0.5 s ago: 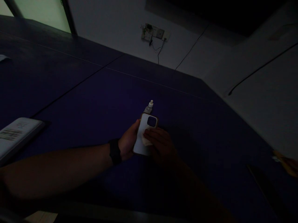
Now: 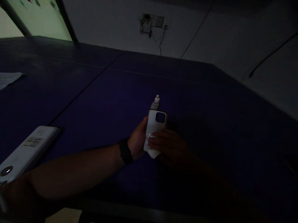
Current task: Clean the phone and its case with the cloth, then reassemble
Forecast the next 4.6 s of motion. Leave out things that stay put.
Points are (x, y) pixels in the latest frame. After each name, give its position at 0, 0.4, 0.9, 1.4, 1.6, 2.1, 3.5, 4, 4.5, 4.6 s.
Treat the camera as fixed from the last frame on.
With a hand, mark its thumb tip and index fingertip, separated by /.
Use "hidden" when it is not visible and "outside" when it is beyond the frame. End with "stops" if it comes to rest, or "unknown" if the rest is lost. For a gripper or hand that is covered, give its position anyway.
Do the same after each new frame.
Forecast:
small white cloth: (153, 147) (156, 140) (154, 148) (160, 140) (154, 149) (157, 147) (158, 133) (152, 139) (158, 133) (153, 137)
right hand: (159, 150)/(148, 142) (159, 148)/(149, 140) (159, 151)/(150, 145) (160, 146)/(155, 143) (160, 148)/(155, 147) (158, 149)/(151, 146) (154, 153)/(150, 140) (152, 155)/(147, 136) (152, 150)/(149, 133) (151, 152)/(147, 134)

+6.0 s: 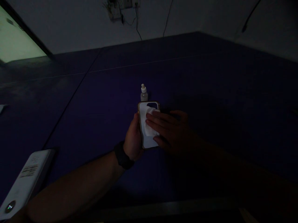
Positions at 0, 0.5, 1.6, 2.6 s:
phone case with white inside and printed back: (150, 125) (155, 128) (149, 125) (146, 124)
small white cloth: (152, 123) (152, 115) (150, 136) (153, 144)
left hand: (137, 113)/(153, 110) (141, 113)/(160, 109) (135, 112)/(153, 112) (136, 112)/(153, 116)
right hand: (154, 138)/(144, 125) (152, 140)/(146, 118) (154, 148)/(145, 136) (152, 163)/(149, 150)

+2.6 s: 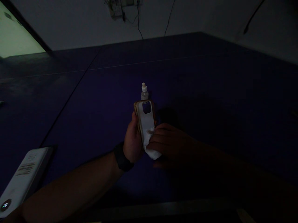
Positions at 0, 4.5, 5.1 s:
phone case with white inside and printed back: (146, 124) (149, 136) (142, 119)
small white cloth: (152, 144) (154, 136) (151, 137)
left hand: (135, 111)/(153, 116) (143, 117)/(151, 113) (140, 128)/(133, 105)
right hand: (151, 164)/(148, 150) (157, 147)/(156, 147) (153, 139)/(152, 140)

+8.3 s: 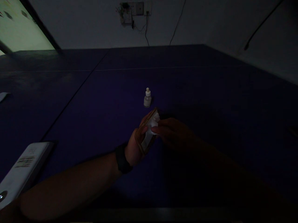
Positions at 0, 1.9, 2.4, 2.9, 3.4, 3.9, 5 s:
phone case with white inside and printed back: (149, 131) (148, 130) (150, 131) (151, 132) (141, 127) (145, 129) (143, 128)
small white cloth: (155, 126) (150, 147) (152, 146) (157, 147) (152, 142) (149, 159) (154, 134)
right hand: (162, 134)/(151, 131) (153, 154)/(148, 153) (155, 152)/(151, 153) (158, 153)/(156, 155) (157, 147)/(154, 149) (150, 160)/(147, 162) (154, 141)/(152, 142)

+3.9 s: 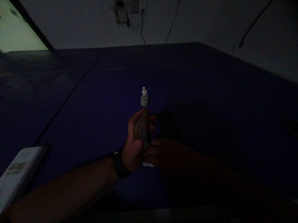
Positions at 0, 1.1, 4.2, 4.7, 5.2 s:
phone case with white inside and printed back: (142, 129) (139, 128) (145, 144) hidden hidden
small white cloth: (148, 160) (152, 134) (147, 158) (152, 142) (149, 148)
left hand: (141, 141)/(145, 114) (116, 120)/(140, 112) (152, 130)/(154, 117) unknown
right hand: (148, 161)/(146, 163) (152, 141)/(150, 142) (146, 163)/(146, 163) (152, 152)/(149, 152) (149, 159)/(145, 158)

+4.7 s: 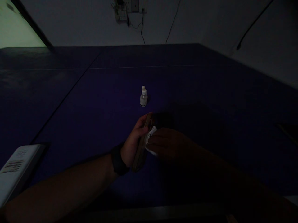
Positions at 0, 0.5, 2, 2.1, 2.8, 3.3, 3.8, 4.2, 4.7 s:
phone case with white inside and printed back: hidden hidden (153, 128) (149, 125) (154, 143) (148, 142) stops
small white cloth: (151, 141) (148, 147) (170, 140) (166, 139) (176, 126) (155, 141) (151, 130) (150, 129) (145, 135)
right hand: (150, 151)/(147, 151) (148, 157)/(143, 157) (162, 152)/(157, 147) (156, 151)/(156, 146) (163, 126)/(172, 125) (158, 149)/(150, 150) (152, 134)/(146, 133) (150, 137)/(144, 137) (147, 140)/(142, 140)

